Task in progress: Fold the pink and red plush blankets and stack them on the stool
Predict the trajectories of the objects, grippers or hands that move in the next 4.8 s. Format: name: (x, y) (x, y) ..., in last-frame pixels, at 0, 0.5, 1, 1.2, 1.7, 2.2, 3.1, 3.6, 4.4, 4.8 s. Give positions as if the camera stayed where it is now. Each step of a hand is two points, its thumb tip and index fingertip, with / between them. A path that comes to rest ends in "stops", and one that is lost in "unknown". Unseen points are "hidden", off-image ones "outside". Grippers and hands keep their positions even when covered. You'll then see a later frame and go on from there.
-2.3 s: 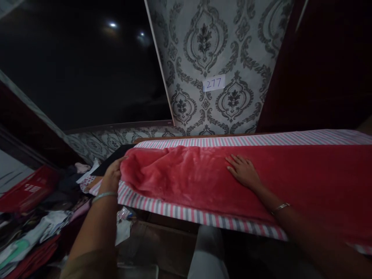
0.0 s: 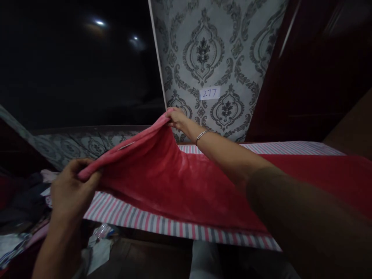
red plush blanket: (238, 194) (204, 190) (193, 194) (194, 194) (205, 194) (256, 190) (277, 187) (279, 190) (260, 188) (264, 182)
right hand: (165, 117)/(166, 108) (144, 133)/(140, 125) (142, 142)/(137, 134) (142, 140)/(138, 133) unknown

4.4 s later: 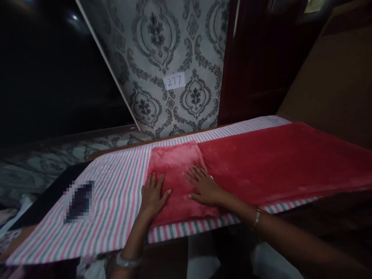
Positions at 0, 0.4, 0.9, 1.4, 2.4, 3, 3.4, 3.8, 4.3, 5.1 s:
red plush blanket: (232, 170) (235, 164) (234, 166) (239, 171) (250, 171) (250, 175) (247, 176) (245, 175) (250, 179) (248, 175)
left hand: (166, 188)/(161, 175) (161, 146)/(160, 147) (158, 147)/(158, 149) (170, 161)/(167, 153) (153, 188)/(148, 192) (154, 194)/(150, 194) (153, 195)/(151, 192) (154, 194)/(149, 191) (146, 204)/(144, 197) (203, 203)/(206, 197)
right hand: (187, 198)/(184, 174) (177, 158)/(179, 145) (181, 160)/(186, 149) (189, 200)/(186, 177) (204, 185)/(203, 175) (204, 195)/(205, 172) (206, 196)/(205, 173) (207, 196)/(206, 175) (210, 197)/(206, 188) (214, 198)/(206, 195)

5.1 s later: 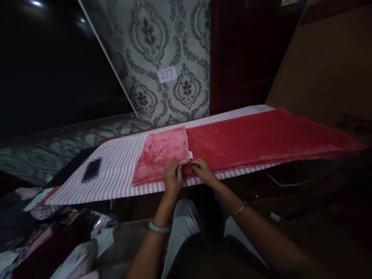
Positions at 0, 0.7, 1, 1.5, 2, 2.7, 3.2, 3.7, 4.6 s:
left hand: (180, 167)/(183, 164) (182, 167)/(184, 164) (184, 168)/(187, 167) (187, 167)/(191, 165) (185, 172)/(189, 167) (185, 175)/(186, 169) (186, 180)/(189, 175) (163, 167)/(168, 161) (150, 136)/(148, 140)
right hand: (192, 167)/(186, 166) (190, 167)/(185, 169) (189, 164)/(188, 170) (190, 160)/(191, 169) (190, 164)/(190, 169) (184, 132)/(182, 126) (183, 130)/(181, 130) stops

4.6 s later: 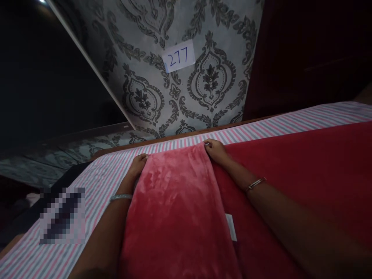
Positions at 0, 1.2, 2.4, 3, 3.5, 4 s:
red plush blanket: (273, 184) (283, 198) (283, 198) (280, 210) (280, 208) (285, 212)
left hand: (153, 156)/(150, 160) (171, 169)/(167, 156) (123, 278)/(133, 247) outside outside/(126, 264) (119, 277)/(122, 266)
right hand: (205, 146)/(201, 146) (191, 171)/(191, 150) (191, 273)/(178, 234) (171, 255)/(167, 253) (168, 256)/(170, 260) (163, 251)/(172, 261)

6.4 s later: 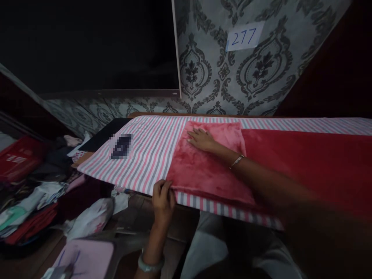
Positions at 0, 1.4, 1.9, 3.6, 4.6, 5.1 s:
red plush blanket: (279, 167) (306, 175) (306, 175) (240, 159) (247, 157) (247, 157)
left hand: (167, 189)/(172, 181) (219, 185)/(218, 168) (194, 170)/(190, 160) (178, 181)/(174, 164) (173, 171)/(171, 157) (170, 168)/(169, 154)
right hand: (187, 141)/(186, 133) (240, 196)/(233, 180) (234, 203)/(229, 183) (199, 129)/(198, 127) (177, 134)/(176, 127) (236, 138)/(236, 129)

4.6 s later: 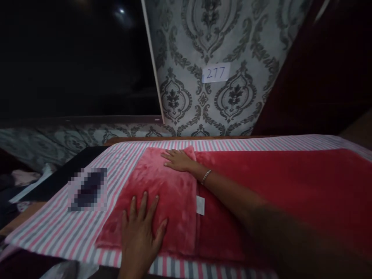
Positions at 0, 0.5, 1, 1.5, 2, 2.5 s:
red plush blanket: (241, 186) (241, 186) (241, 186) (241, 186) (233, 189) (241, 189)
left hand: (161, 218)/(157, 196) (158, 213)/(156, 192) (205, 193)/(198, 176) (250, 207)/(246, 188) (249, 162)/(238, 152) (238, 157)/(229, 147)
right hand: (164, 164)/(162, 155) (227, 163)/(224, 153) outside/(368, 185) outside (345, 148)/(345, 147) (343, 141)/(341, 144)

